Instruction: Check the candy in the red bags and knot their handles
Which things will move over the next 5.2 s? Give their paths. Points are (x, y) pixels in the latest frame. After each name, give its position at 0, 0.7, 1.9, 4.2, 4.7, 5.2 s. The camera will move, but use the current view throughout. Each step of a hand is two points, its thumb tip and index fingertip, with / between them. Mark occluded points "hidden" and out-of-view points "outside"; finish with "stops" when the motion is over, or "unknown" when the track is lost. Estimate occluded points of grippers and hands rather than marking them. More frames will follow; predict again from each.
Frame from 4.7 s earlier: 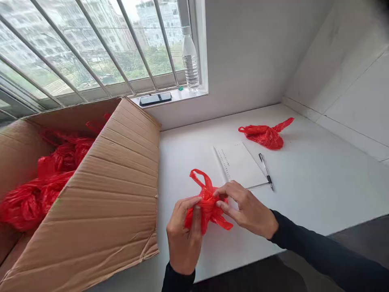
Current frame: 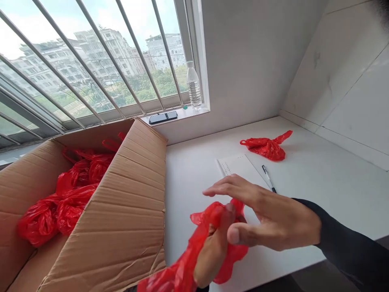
red plastic candy bag: (224, 243) (221, 243) (229, 235) (235, 130) (216, 136) (180, 159)
left hand: (229, 206)/(229, 225) (229, 222)/(218, 220) (219, 224)/(223, 209) unknown
right hand: (222, 240)/(204, 201) (230, 235)/(213, 195) (225, 208)/(227, 210) (262, 141)/(264, 135) (215, 138)/(216, 135) (224, 141)/(224, 137)

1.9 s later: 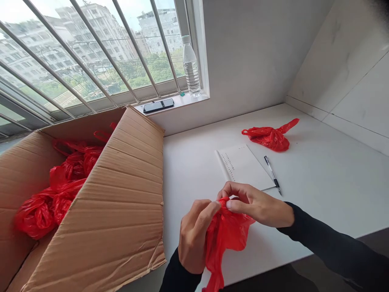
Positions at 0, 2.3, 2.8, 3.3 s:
red plastic candy bag: (228, 230) (235, 119) (215, 126) (177, 151)
right hand: (224, 204)/(227, 205) (263, 131)/(266, 124) (213, 127)/(215, 124) (224, 131)/(223, 126)

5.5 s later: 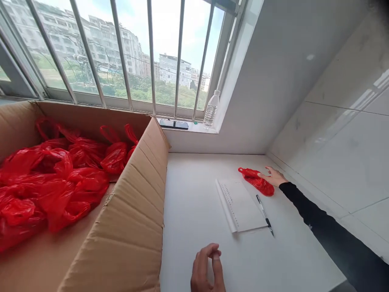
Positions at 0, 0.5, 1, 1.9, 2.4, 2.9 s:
red plastic candy bag: (258, 182) (263, 179) (207, 247) (222, 252) (226, 258) (229, 251)
right hand: (262, 170)/(263, 168) (268, 169)/(268, 170) (246, 216)/(237, 212) (241, 251)/(229, 234) (254, 245)/(252, 240) (258, 231)/(257, 237)

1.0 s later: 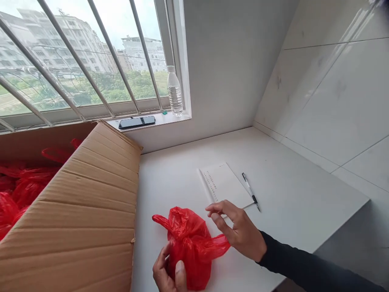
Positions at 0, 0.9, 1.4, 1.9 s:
red plastic candy bag: (190, 247) (202, 253) (204, 258) (206, 253)
left hand: (177, 258)/(166, 245) (196, 259)/(195, 243) (189, 258)/(188, 245) (189, 258)/(185, 242)
right hand: (215, 216)/(207, 212) (215, 253)/(201, 238) (229, 241)/(226, 237) (229, 228)/(230, 233)

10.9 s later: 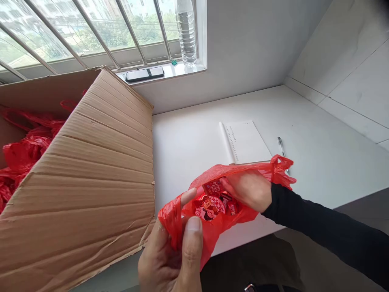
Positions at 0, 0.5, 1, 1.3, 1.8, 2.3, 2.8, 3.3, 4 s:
red plastic candy bag: (216, 207) (220, 205) (227, 201) (235, 200) (246, 202) (262, 213) (234, 208) stops

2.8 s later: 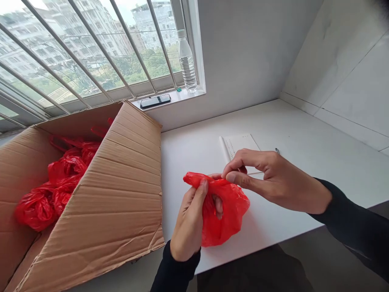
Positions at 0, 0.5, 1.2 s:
left hand: (209, 182)/(220, 196) (233, 213)/(217, 200) (209, 200)/(224, 190)
right hand: (228, 181)/(226, 186) (222, 201)/(211, 182) (223, 190)/(210, 184)

